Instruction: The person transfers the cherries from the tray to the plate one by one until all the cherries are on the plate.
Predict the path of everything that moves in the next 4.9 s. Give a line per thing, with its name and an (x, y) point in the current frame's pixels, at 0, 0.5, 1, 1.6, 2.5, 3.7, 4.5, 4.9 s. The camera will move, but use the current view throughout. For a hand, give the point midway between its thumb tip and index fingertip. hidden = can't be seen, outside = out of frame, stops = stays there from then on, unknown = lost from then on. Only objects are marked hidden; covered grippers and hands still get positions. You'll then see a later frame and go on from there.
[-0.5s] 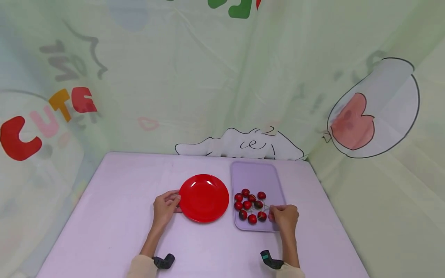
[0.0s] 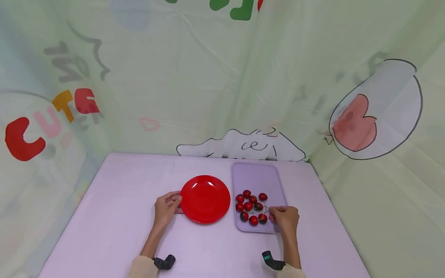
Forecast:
pair of red cherries joined at the stems: (261, 212) (260, 214) (260, 214) (260, 214) (261, 213) (269, 211) (269, 209) (265, 208)
right hand: (282, 208) (280, 208) (279, 208) (279, 208) (281, 208) (291, 207) (292, 206) (288, 205)

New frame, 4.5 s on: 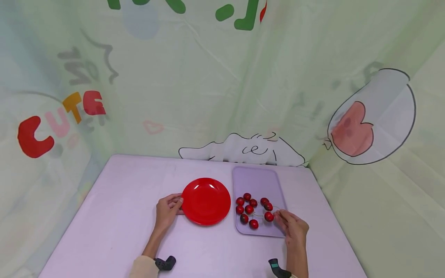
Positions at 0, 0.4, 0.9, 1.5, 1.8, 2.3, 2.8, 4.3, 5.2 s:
pair of red cherries joined at the stems: (269, 212) (265, 210) (258, 209) (250, 207) (246, 207) (236, 205) (228, 206) (207, 205) (199, 207)
right hand: (291, 209) (287, 207) (280, 206) (270, 202) (266, 203) (258, 200) (249, 200) (230, 197) (221, 197)

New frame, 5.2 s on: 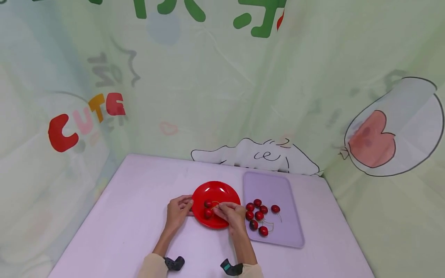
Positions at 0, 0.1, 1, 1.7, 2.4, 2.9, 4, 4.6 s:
right hand: (231, 201) (231, 201) (228, 201) (226, 202) (225, 203) (227, 203) (245, 202) (265, 203)

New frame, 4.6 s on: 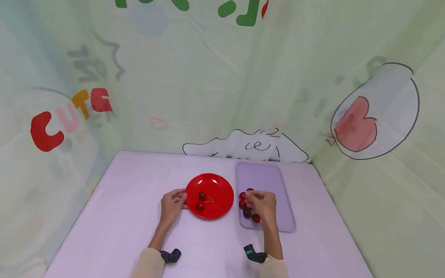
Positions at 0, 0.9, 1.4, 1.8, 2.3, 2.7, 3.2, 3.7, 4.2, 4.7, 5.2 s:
right hand: (258, 192) (281, 198) (283, 204) (281, 208) (279, 208) (277, 209) stops

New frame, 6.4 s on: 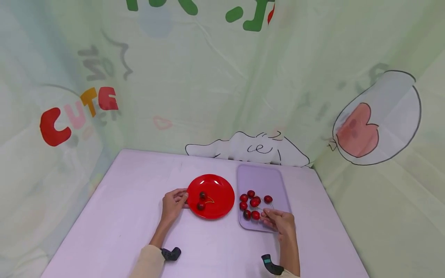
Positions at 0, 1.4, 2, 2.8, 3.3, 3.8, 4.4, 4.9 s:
pair of red cherries joined at the stems: (255, 209) (240, 201) (229, 200) (218, 203) (214, 203) stops
right hand: (275, 209) (261, 200) (250, 198) (237, 198) (233, 197) (232, 197) stops

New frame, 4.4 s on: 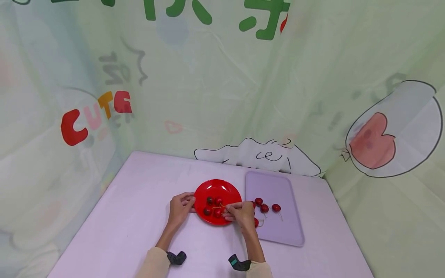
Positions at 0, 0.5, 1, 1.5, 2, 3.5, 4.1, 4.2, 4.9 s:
right hand: (238, 205) (237, 206) (237, 207) (239, 207) (258, 203) (281, 218) (276, 221) stops

